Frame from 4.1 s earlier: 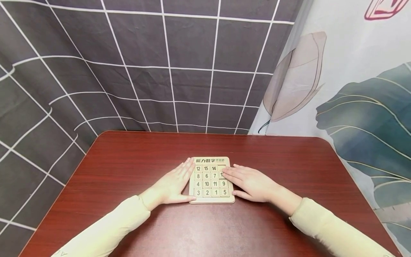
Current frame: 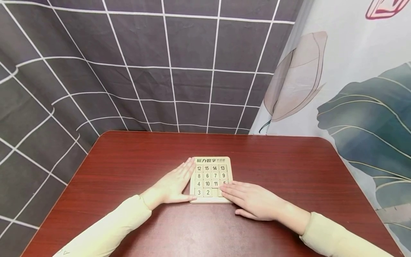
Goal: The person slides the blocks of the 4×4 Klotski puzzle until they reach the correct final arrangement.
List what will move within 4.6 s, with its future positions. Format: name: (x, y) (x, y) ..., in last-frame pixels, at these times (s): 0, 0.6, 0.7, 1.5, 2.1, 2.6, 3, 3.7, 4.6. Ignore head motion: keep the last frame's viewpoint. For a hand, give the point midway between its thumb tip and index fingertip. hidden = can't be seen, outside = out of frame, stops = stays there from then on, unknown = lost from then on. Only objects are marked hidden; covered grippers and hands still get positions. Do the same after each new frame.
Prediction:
number 2 tile: (208, 193) (208, 193) (208, 193) (217, 192) hidden hidden hidden hidden (217, 192)
number 3 tile: (199, 193) (199, 193) (199, 193) (199, 193) (199, 193) (208, 193) stops
number 4 tile: (199, 184) (199, 184) (199, 184) (199, 184) (199, 184) (199, 184) (199, 184) (199, 190) (199, 193)
right hand: (230, 203) (226, 203) (221, 204) (226, 203) (209, 203) (217, 203) (217, 199) (209, 202) (207, 188)

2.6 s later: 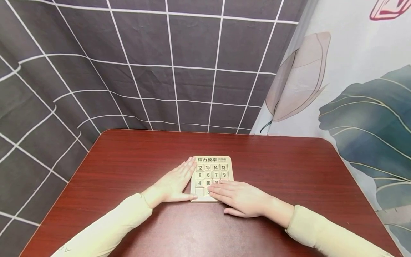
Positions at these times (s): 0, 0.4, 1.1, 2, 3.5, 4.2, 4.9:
number 4 tile: (200, 183) (200, 183) (200, 190) stops
number 8 tile: (200, 175) (200, 175) (200, 175) (200, 175) (200, 183) stops
right hand: (218, 203) (218, 198) (210, 201) (207, 187) (207, 187) (212, 178) (208, 178)

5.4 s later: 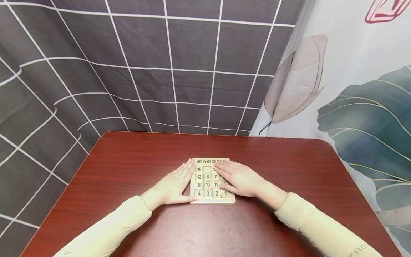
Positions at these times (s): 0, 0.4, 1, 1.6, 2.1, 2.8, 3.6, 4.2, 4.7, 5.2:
number 5 tile: hidden hidden (225, 185) (225, 185) (225, 185) (225, 185) (225, 185) (225, 182) (224, 177) (224, 177)

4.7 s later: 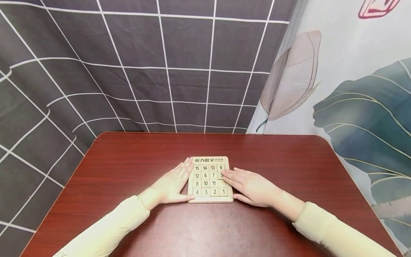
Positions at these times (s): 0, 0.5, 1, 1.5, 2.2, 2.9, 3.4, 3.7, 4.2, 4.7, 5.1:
number 3 tile: (206, 192) (206, 192) (206, 192) (206, 192) (206, 192) (207, 192) (214, 192) (215, 192) hidden hidden hidden
number 4 tile: (197, 192) (197, 192) (197, 192) (197, 192) (197, 192) (197, 192) (197, 192) (197, 192) (197, 192) (205, 192) hidden
right hand: (230, 189) (233, 201) (230, 194) (224, 203) (233, 203) (215, 203) (221, 202) (222, 203) (205, 204) (215, 203) (207, 196)

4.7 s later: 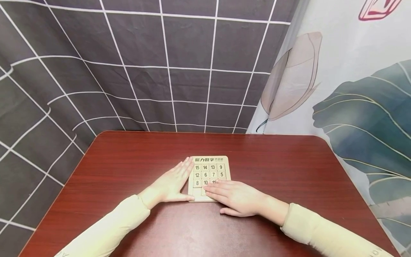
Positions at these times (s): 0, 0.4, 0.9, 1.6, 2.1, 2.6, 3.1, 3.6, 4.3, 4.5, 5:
number 8 tile: (197, 183) (197, 183) (198, 191) stops
right hand: (215, 202) (208, 195) (206, 202) (205, 185) (205, 190) (205, 187) (203, 178) (205, 185) (208, 176) (205, 176) (215, 176)

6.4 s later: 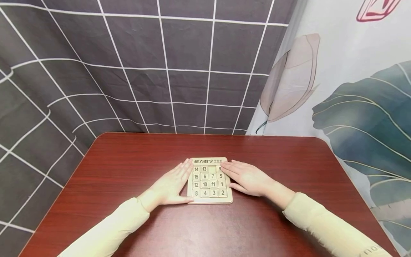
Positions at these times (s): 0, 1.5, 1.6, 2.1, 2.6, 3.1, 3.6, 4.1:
number 1 tile: (222, 184) (222, 184) (222, 184) (222, 183) (222, 181) (221, 176) stops
number 2 tile: (223, 193) (223, 193) (223, 193) (223, 193) (223, 193) (223, 193) (223, 190) (222, 184)
right hand: (227, 177) (226, 181) (226, 178) (227, 190) (228, 191) (229, 193) (230, 201) (228, 196)

